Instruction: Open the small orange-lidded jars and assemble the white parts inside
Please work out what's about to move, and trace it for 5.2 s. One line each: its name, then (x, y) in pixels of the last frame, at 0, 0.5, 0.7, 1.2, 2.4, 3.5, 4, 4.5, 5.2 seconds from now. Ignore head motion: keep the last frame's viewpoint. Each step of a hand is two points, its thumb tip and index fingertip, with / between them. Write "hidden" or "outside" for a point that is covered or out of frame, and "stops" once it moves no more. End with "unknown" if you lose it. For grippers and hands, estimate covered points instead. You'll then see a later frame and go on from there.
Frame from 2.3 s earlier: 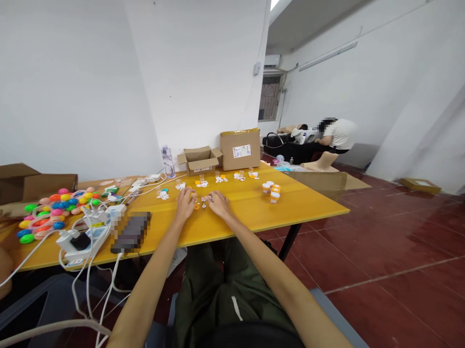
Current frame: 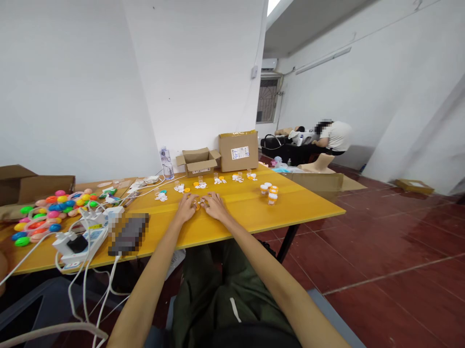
bunch of small white and orange parts: (201, 203) (202, 204) (200, 205) (214, 202) hidden hidden hidden (239, 194) (243, 190)
left hand: (194, 206)/(199, 197) (195, 200)/(196, 192) (190, 196)/(191, 191) (185, 192)/(187, 189) (187, 194)/(189, 193) (187, 194)/(189, 195) stops
right hand: (202, 205)/(198, 200) (197, 207)/(198, 199) (194, 208)/(196, 197) (189, 205)/(188, 202) (214, 195)/(217, 195) (226, 192)/(225, 190) (226, 197)/(222, 193) (223, 207)/(221, 200) (225, 203)/(225, 196)

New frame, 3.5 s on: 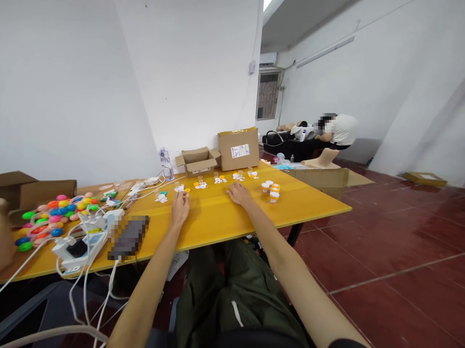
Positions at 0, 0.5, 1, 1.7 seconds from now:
right hand: (227, 192)/(226, 189) (227, 197)/(222, 193) (223, 207)/(222, 200) (226, 203)/(226, 195)

